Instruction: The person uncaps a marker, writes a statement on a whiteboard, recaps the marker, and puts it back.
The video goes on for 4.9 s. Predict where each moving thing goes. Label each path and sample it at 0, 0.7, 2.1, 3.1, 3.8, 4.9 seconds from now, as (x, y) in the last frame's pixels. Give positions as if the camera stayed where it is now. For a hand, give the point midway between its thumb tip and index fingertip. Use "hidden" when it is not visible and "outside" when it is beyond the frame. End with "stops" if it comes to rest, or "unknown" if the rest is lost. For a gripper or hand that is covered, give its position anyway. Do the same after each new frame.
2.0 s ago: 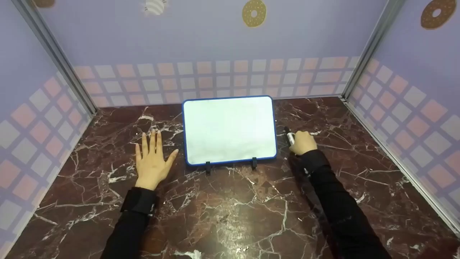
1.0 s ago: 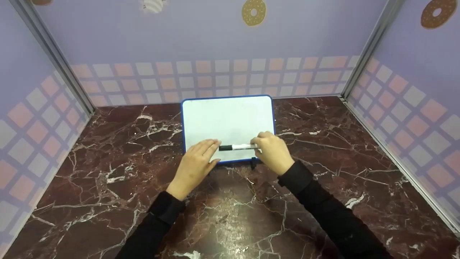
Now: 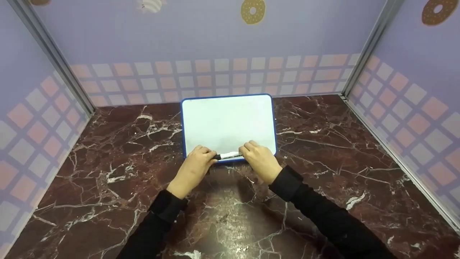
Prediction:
white whiteboard marker: (235, 154) (249, 140) (240, 150) (239, 141) (223, 127) (213, 127)
black marker cap: (217, 157) (164, 141) (169, 162) (169, 162) hidden hidden
left hand: (215, 156) (166, 139) (229, 147) (228, 144) (179, 130) (183, 134)
right hand: (243, 149) (257, 137) (244, 143) (231, 139) (214, 121) (203, 123)

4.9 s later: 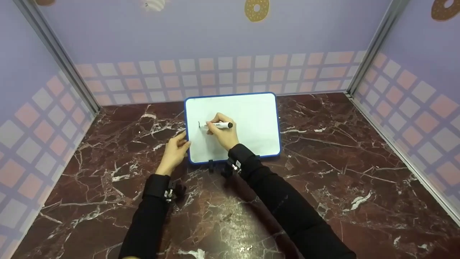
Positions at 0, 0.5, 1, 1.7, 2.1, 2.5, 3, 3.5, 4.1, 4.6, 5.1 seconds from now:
white whiteboard marker: (217, 126) (218, 127) (219, 126) (220, 123) (221, 129) (224, 128) (224, 126) (229, 127) (230, 122) (235, 126) (235, 120)
right hand: (207, 122) (209, 122) (210, 121) (211, 119) (214, 125) (217, 123) (214, 121) (221, 123) (220, 117) (226, 121) (225, 115)

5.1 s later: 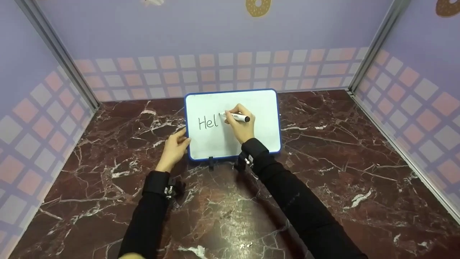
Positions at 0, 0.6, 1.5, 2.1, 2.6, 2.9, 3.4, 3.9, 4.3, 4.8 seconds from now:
white whiteboard marker: (236, 117) (243, 121) (243, 122) (258, 117) (257, 118) (257, 118) (260, 118) (265, 117) stops
right hand: (226, 112) (234, 117) (236, 118) (251, 112) (247, 112) (250, 114) (254, 114) (260, 111) stops

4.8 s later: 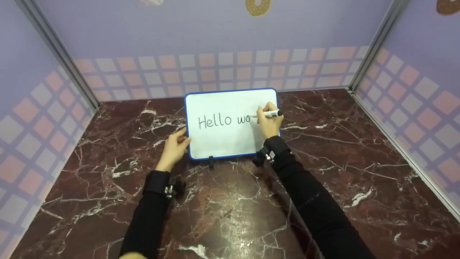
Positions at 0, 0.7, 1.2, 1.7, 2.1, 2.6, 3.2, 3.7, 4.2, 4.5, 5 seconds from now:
white whiteboard marker: (267, 114) (271, 115) (274, 113) (274, 112) (276, 115) (282, 113) (282, 115) (279, 114) (282, 113) (285, 114) (287, 111)
right hand: (260, 109) (265, 111) (268, 107) (266, 105) (269, 110) (274, 106) (277, 111) (274, 111) (276, 110) (279, 110) (280, 106)

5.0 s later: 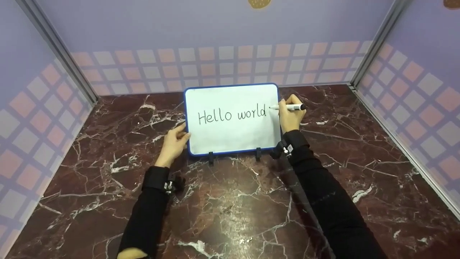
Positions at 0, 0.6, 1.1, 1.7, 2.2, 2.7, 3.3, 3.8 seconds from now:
white whiteboard marker: (288, 107) (289, 109) (288, 109) (298, 111) (304, 119) (297, 120) (265, 129) (262, 133)
black marker cap: hidden hidden hidden (173, 153) (180, 138) (188, 120) (228, 131) (236, 135)
left hand: (186, 125) (186, 125) (186, 125) (174, 128) (168, 145) (189, 119) (229, 129) (235, 133)
right hand: (281, 101) (284, 104) (284, 105) (293, 107) (299, 112) (289, 112) (256, 121) (250, 127)

